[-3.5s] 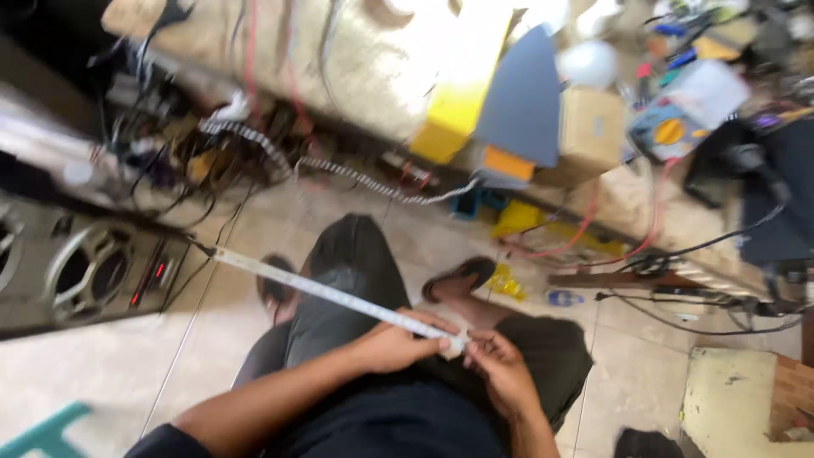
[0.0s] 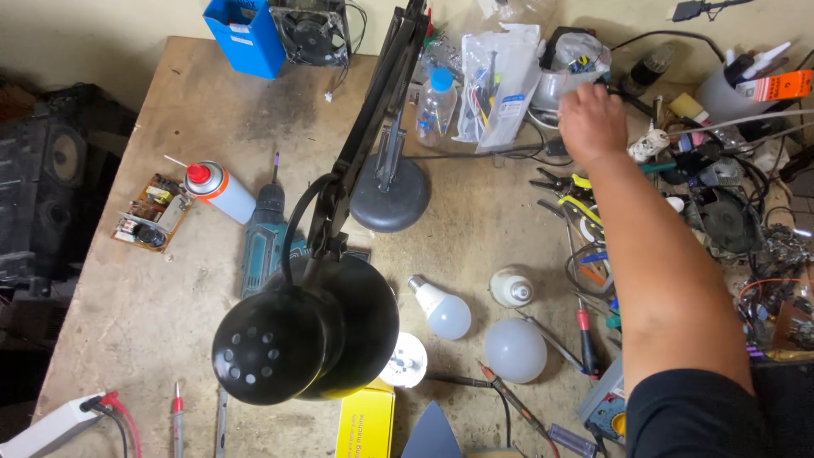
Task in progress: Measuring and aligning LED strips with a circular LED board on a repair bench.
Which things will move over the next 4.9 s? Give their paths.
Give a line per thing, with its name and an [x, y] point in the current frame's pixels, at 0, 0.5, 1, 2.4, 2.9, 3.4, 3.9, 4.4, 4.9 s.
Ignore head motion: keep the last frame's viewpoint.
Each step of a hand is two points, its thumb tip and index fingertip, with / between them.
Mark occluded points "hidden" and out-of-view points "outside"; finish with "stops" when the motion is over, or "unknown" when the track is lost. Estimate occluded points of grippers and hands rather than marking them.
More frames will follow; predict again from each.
round white LED board: hidden [594, 153] outside outside stops
right hand: [562, 117]/[570, 108] [607, 175]/[623, 137] outside outside outside outside outside outside outside

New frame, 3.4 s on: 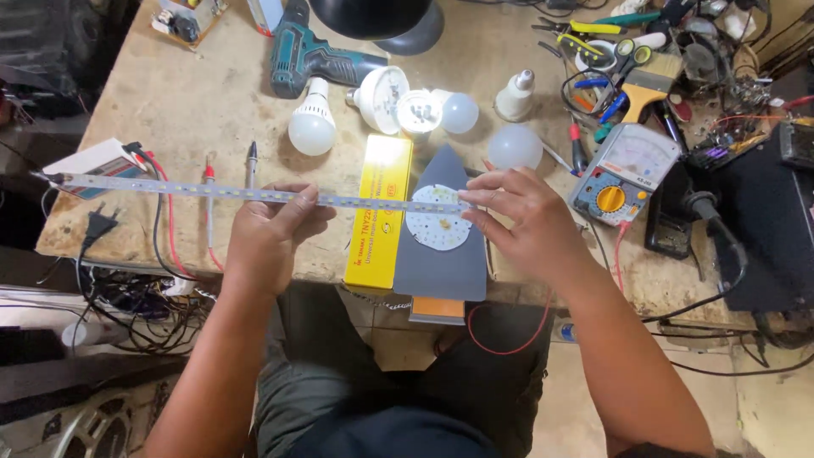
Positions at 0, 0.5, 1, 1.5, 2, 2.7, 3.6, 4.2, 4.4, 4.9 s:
left hand: [314, 189]/[312, 189] [320, 201]/[318, 199] [322, 197]/[319, 196] [320, 196]/[317, 196] [327, 195]/[320, 195] [323, 196]/[315, 195] [331, 197]/[322, 196] [330, 190]/[322, 191] [333, 189]/[325, 191] [337, 196]/[329, 197]
right hand: [466, 211]/[462, 202] [480, 227]/[470, 216] [463, 232]/[439, 223] [488, 222]/[462, 211] [584, 271]/[587, 252] [554, 257]/[553, 241] [556, 256]/[553, 240] [486, 222]/[467, 207] [475, 219]/[452, 206] [471, 223]/[449, 212]

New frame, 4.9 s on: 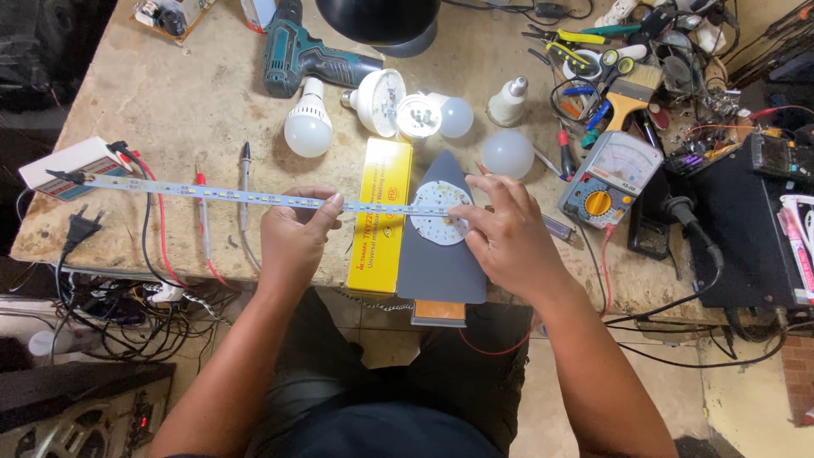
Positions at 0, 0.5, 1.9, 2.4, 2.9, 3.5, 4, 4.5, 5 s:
long LED strip: [272, 198] [289, 197] [301, 208] [310, 216] [318, 223] [283, 186] [273, 194] [276, 196] [280, 195]
grey analog multimeter: [610, 181] [610, 181] [625, 219] stops
dark straight tweezers: hidden hidden hidden hidden hidden [678, 121] [598, 160] [530, 161] [559, 179]
left hand: [341, 198]/[332, 199] [342, 197]/[330, 194] [326, 205]/[320, 203] unknown
right hand: [474, 225]/[452, 215] [636, 262]/[647, 244] [605, 233]/[661, 191] [694, 126]/[689, 135] [632, 153]/[649, 144] [725, 129]/[725, 121] [594, 171]/[597, 159] [559, 177]/[559, 170] [586, 160]/[583, 159]

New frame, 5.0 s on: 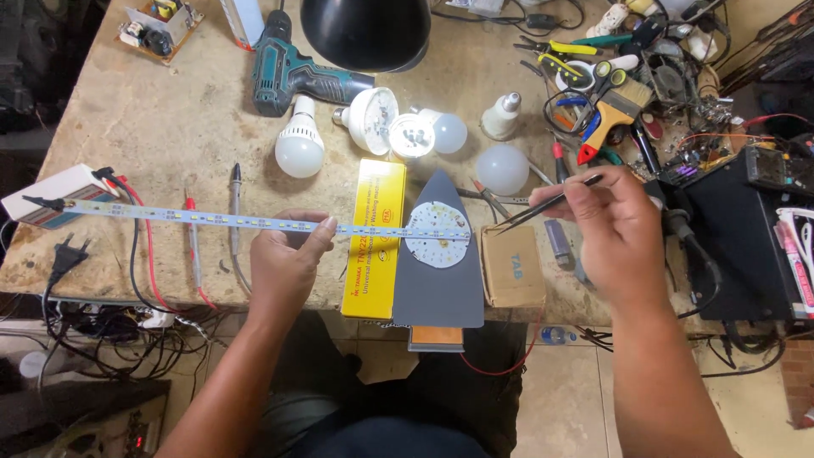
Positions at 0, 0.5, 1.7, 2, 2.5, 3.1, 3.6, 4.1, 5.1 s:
long LED strip: [265, 223] [266, 225] [280, 230] [288, 235] [288, 235] [294, 234] [283, 227] stops
dark straight tweezers: [547, 204] [468, 213] [467, 220] [470, 224] [479, 210] [472, 225] [487, 226] [482, 228] [496, 209]
left hand: [333, 221]/[325, 220] [335, 221]/[327, 221] [322, 224]/[323, 231] [280, 252]/[288, 280] [465, 222]/[469, 198] [321, 247]/[333, 231] [315, 240]/[329, 235] [319, 241]/[330, 216] [477, 219]/[494, 208]
right hand: [574, 185]/[571, 183] [478, 204]/[476, 197] [464, 219]/[471, 211] [467, 224]/[470, 213] [472, 221]/[468, 211] [468, 227]/[468, 218] [482, 223]/[480, 217] [478, 225]/[477, 219] [491, 237]/[498, 228]

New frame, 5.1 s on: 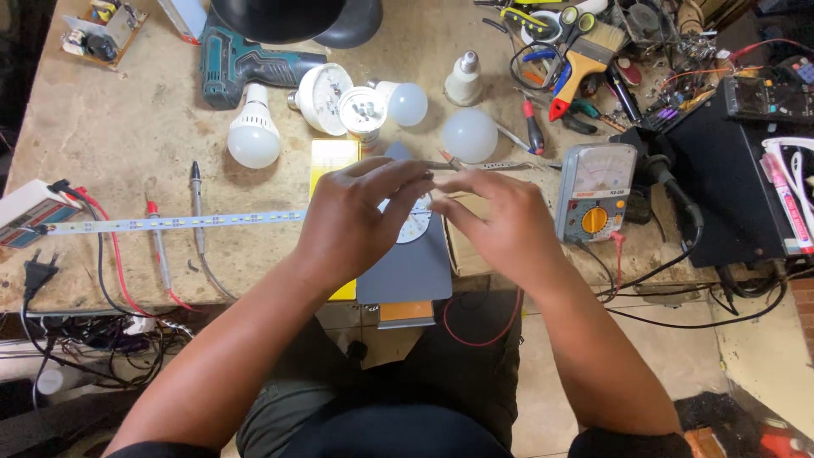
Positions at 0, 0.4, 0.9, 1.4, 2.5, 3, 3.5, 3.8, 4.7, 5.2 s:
dark straight tweezers: [435, 167] [424, 183] [424, 184] [428, 184] [420, 174] [423, 173] [418, 187] [420, 185] stops
silver curved tweezers: [501, 165] [501, 165] [501, 165] hidden [552, 191] [500, 219] [529, 228] [552, 258] [549, 235] [484, 225]
right hand: [437, 199]/[441, 188] [520, 273]/[531, 230] [501, 280]/[514, 205] [502, 166]/[504, 174] [553, 186]/[554, 181] [509, 234]/[507, 220] [544, 252]/[542, 228] [511, 266]/[524, 273] [551, 241]/[526, 257] [488, 236]/[485, 207]

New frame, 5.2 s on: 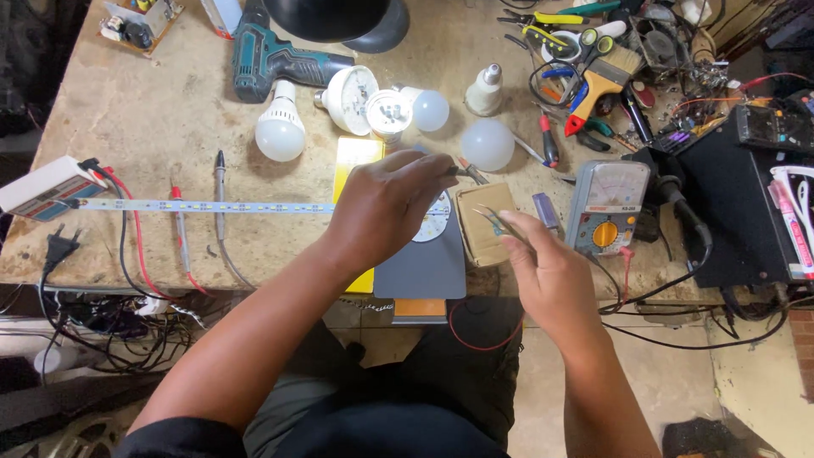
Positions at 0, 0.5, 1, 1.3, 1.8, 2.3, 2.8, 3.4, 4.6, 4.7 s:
dark straight tweezers: [448, 176] [451, 174] [450, 175] [448, 175] [448, 185] [413, 181] [422, 189] [398, 174] [465, 163] [462, 162]
silver curved tweezers: [504, 225] [463, 216] [459, 216] [455, 214] [538, 297] [500, 325] [443, 353] hidden [524, 175] [499, 168]
left hand: [439, 176]/[457, 162] [442, 174]/[458, 159] [440, 174]/[458, 158] [438, 174]/[454, 158] [444, 170]/[454, 168] [410, 164]/[405, 176] [443, 182]/[421, 191] [424, 178]/[389, 169] [453, 145]/[463, 148] [456, 148]/[468, 147]
right hand: [506, 237]/[504, 209] [467, 226]/[461, 212] [462, 225]/[459, 211] [459, 223]/[456, 210] [538, 307]/[540, 289] [507, 335]/[494, 321] [446, 367]/[445, 366] [417, 384]/[411, 375] [500, 190]/[505, 183] [469, 187]/[476, 171]

